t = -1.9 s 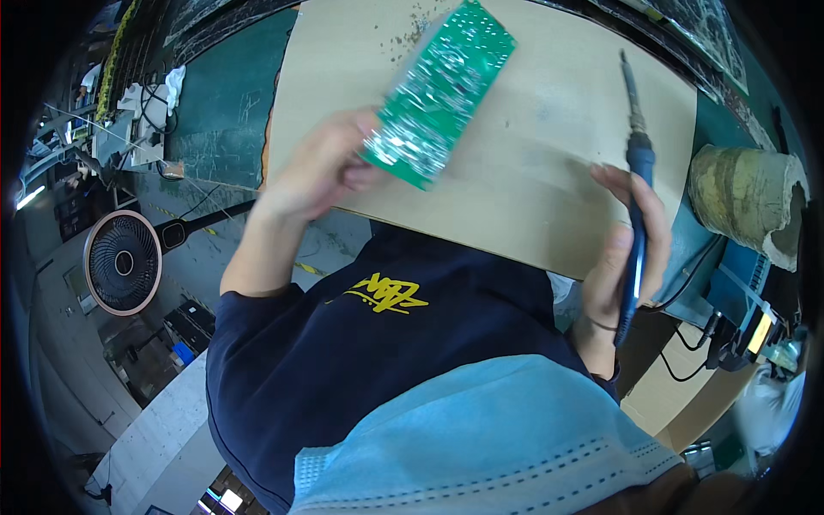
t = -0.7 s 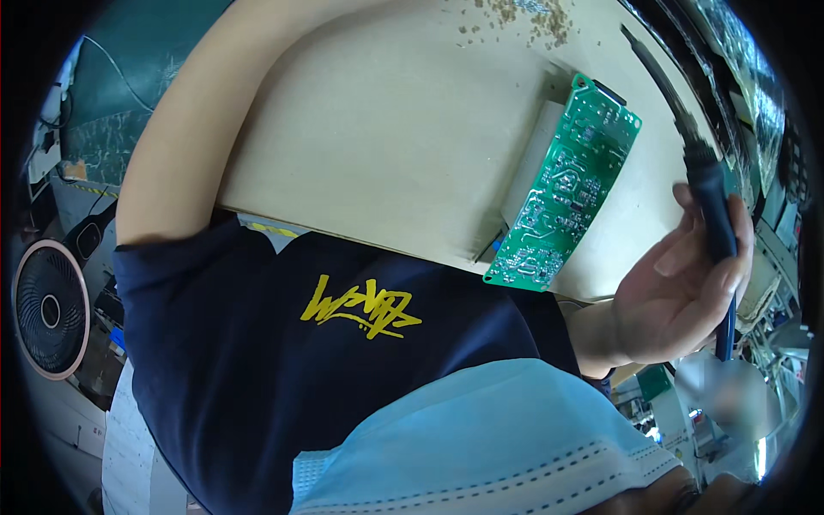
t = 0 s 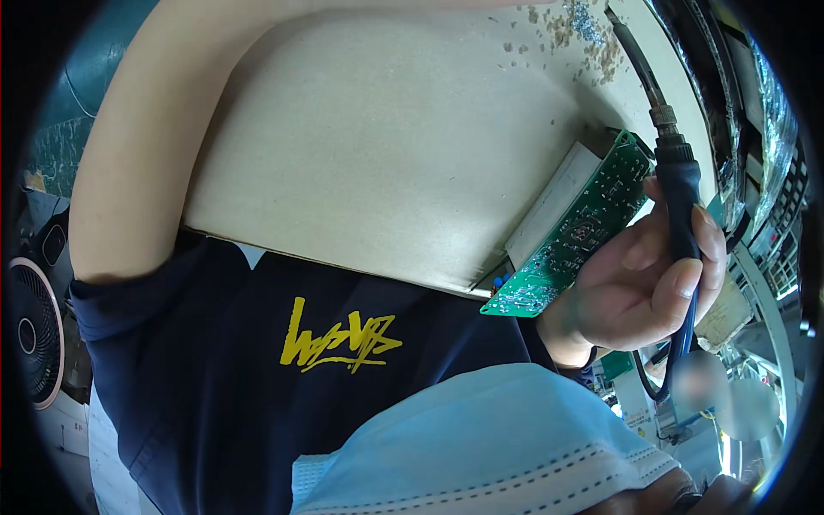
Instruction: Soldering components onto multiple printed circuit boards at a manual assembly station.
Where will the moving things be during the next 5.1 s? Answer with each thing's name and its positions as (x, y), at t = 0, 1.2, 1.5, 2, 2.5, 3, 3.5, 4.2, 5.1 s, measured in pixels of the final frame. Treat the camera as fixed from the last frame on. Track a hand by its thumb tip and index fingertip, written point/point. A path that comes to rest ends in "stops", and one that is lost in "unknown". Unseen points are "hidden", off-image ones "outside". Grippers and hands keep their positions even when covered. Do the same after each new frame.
blue soldering iron: (677, 174) (650, 151) (652, 154) (649, 313) (580, 329) (572, 329) (571, 328) stops
thin silver solder wire: (77, 100) (79, 88) (74, 93) (68, 115) (295, 215) (285, 194) (298, 211) (270, 208) (251, 208)
left hand: outside outside outside outside (598, 205)/(608, 213) (569, 211)/(574, 210) (566, 232)/(575, 238) (561, 230)/(569, 235) (556, 227)/(565, 232)
right hand: (696, 287)/(704, 199) (672, 252)/(659, 161) (680, 256)/(672, 164) (616, 400)/(640, 357) (567, 390)/(570, 354) (559, 391)/(563, 354) stops

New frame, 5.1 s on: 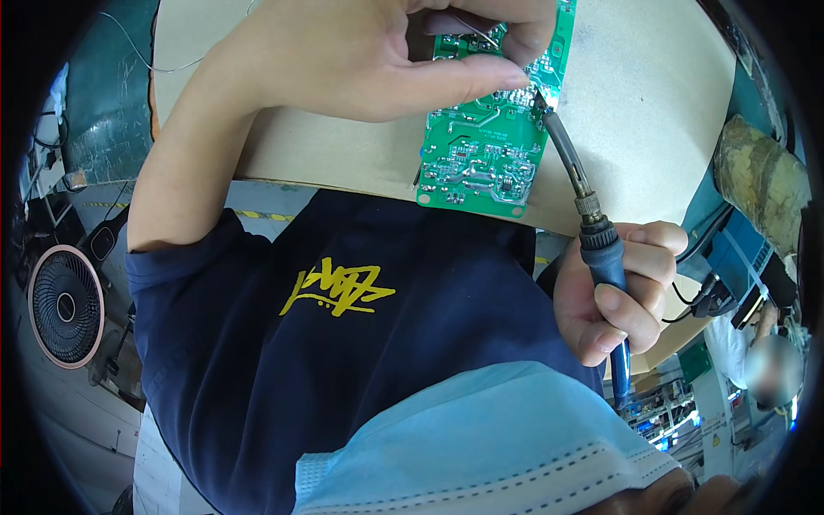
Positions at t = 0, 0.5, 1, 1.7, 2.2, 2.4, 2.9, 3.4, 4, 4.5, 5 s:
blue soldering iron: (601, 248) (599, 247) (608, 253) (599, 242) (596, 239) (594, 238) (596, 239) (602, 253) (580, 254) (651, 252) (597, 143)
green circuit board: (497, 98) (497, 98) (497, 98) (497, 98) (497, 98) (497, 98) (497, 98) (497, 98) (497, 98) (497, 98) (442, 82)
thin silver solder wire: (161, 71) (159, 69) (157, 70) (153, 70) (152, 69) (151, 68) (151, 69) (149, 72) (148, 75) (146, 80) (47, 238)
left hand: (504, 74)/(506, 65) (506, 74)/(513, 64) (499, 72)/(502, 63) (491, 69)/(491, 61) (493, 64)/(493, 55) (483, 62)/(483, 52) (487, 63)/(493, 53) (491, 65)/(493, 55) (484, 61)/(478, 54) (468, 32)/(473, 24) outside
right hand: (606, 350)/(604, 290) (603, 352)/(601, 291) (606, 355)/(604, 296) (606, 346)/(599, 287) (606, 342)/(601, 283) (605, 342)/(599, 282) (605, 342)/(599, 285) (602, 360)/(600, 297) (570, 358)/(570, 303) (619, 381)/(654, 324) (517, 263)/(589, 161)

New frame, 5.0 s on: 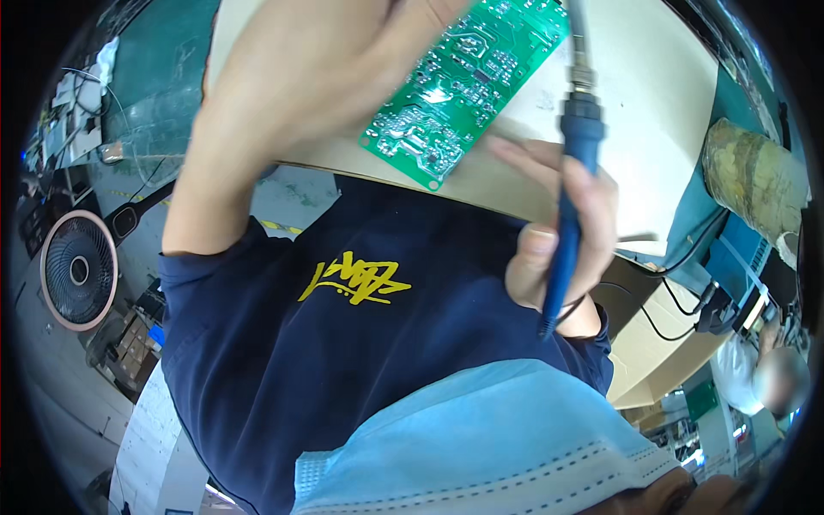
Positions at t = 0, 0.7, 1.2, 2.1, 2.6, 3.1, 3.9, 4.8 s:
blue soldering iron: (582, 135) (719, 189) (716, 181) (705, 172) (700, 170) (698, 166) (733, 283) (660, 103)
green circuit board: hidden hidden hidden hidden hidden hidden (477, 76) (524, 120)
thin silver solder wire: (129, 135) hidden hidden hidden hidden hidden (128, 132) (161, 88)
right hand: (523, 237)/(577, 149) (686, 255)/(717, 192) (693, 259)/(715, 190) (691, 263)/(715, 206) (693, 253)/(712, 198) (693, 247)/(705, 179) (699, 293)/(741, 268) (544, 156)/(640, 120)

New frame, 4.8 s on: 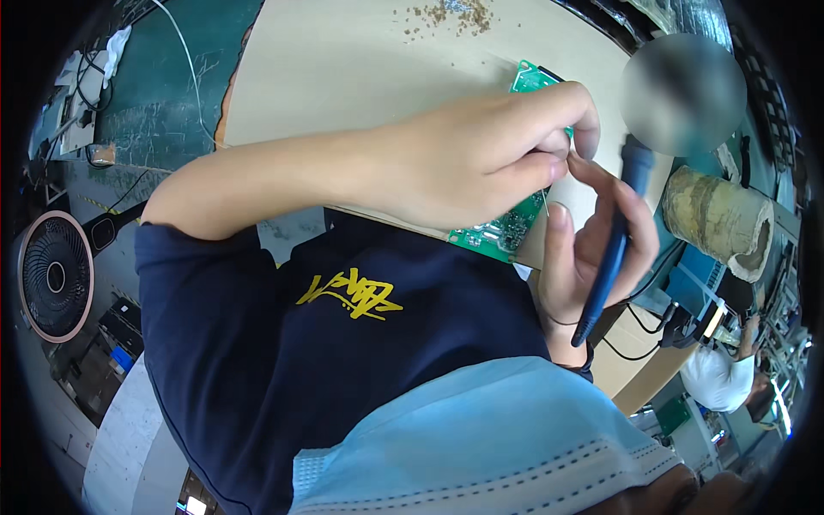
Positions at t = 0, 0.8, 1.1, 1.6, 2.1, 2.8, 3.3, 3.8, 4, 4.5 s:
blue soldering iron: (635, 167) (682, 143) (656, 112) (551, 68) (516, 68) (511, 66) (505, 61) (518, 66) (561, 106) (622, 252)
green circuit board: (523, 180) (523, 180) (523, 180) (523, 180) (523, 180) (523, 180) (523, 180) (523, 180) (523, 180) (525, 153)
thin silver solder wire: (197, 90) (177, 81) (169, 65) (190, 52) (201, 39) (194, 46) (194, 48) (189, 48) (195, 49) (236, 116)
left hand: (550, 168)/(566, 160) (527, 50)/(508, 41) outside outside outside outside outside outside outside (471, 258)/(487, 234)
right hand: (542, 204)/(619, 181) (643, 167)/(682, 150) (711, 170)/(673, 107) (590, 98)/(577, 76) (541, 86)/(538, 72) (535, 87)/(532, 69) (523, 81)/(528, 61) (544, 96)/(541, 67) (597, 161)/(585, 109) (636, 318)/(635, 265)

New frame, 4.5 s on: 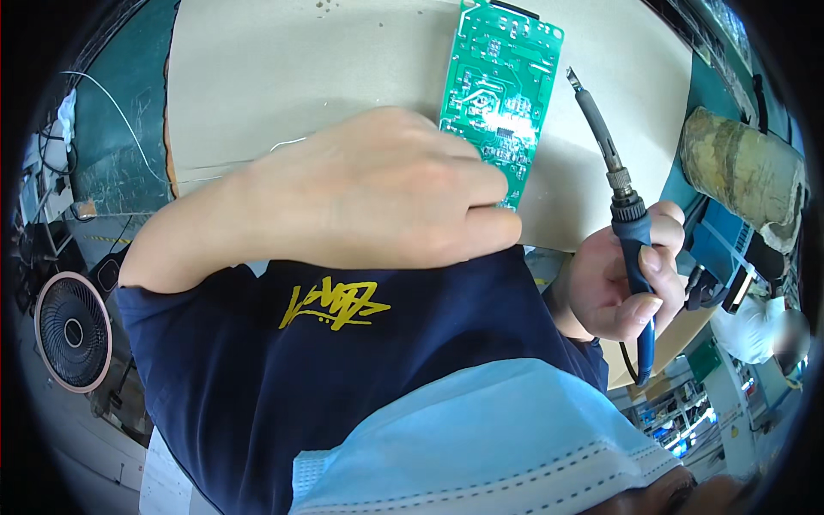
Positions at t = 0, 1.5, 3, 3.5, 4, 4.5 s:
blue soldering iron: (631, 228) (599, 230) (599, 226) (614, 229) (596, 232) (590, 229)
thin silver solder wire: (152, 170) (190, 125) (177, 126) stops
left hand: (446, 248)/(457, 220) (493, 75)/(478, 65) (483, 73)/(469, 62) (496, 75)/(477, 61) (481, 70)/(470, 62) (480, 60)/(467, 51)
right hand: (651, 313)/(648, 247) (609, 312)/(599, 258) (620, 305)/(609, 250) (627, 310)/(622, 257) (609, 318)/(600, 261) (597, 311)/(594, 260)

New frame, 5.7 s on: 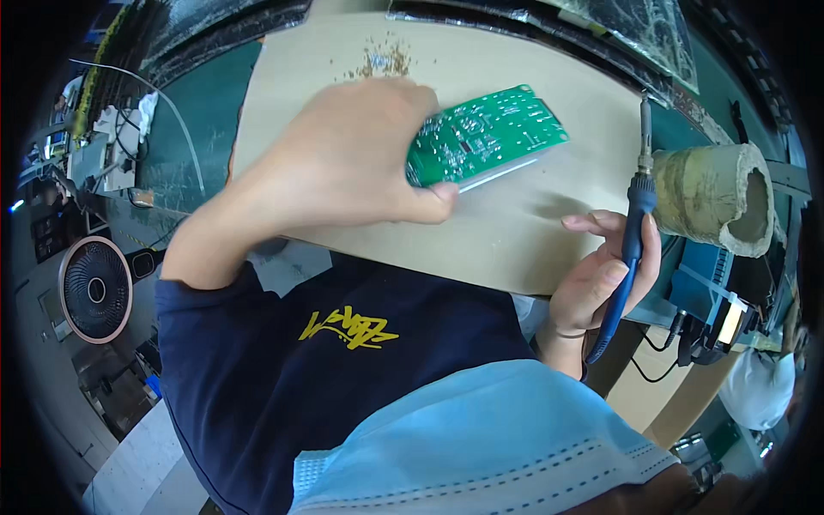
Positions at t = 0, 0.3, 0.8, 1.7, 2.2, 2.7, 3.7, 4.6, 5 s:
blue soldering iron: (640, 206) (639, 207) (632, 199) (631, 194) (633, 211) (710, 275) (472, 128) (447, 66) (408, 72)
green circuit board: hidden hidden hidden hidden hidden hidden (434, 158) (412, 161) (412, 161)
thin silver solder wire: (193, 154) (111, 45) (125, 45) (210, 64) hidden hidden (180, 176) (176, 123) (185, 119)
left hand: (423, 180)/(425, 113) outside outside outside outside unknown
right hand: (622, 274)/(648, 209) (626, 267)/(647, 206) (624, 264)/(640, 201) (614, 271)/(636, 219) (616, 272)/(637, 230) (682, 285)/(713, 269) (428, 198)/(441, 144) (456, 71)/(481, 57) (400, 88)/(436, 67)

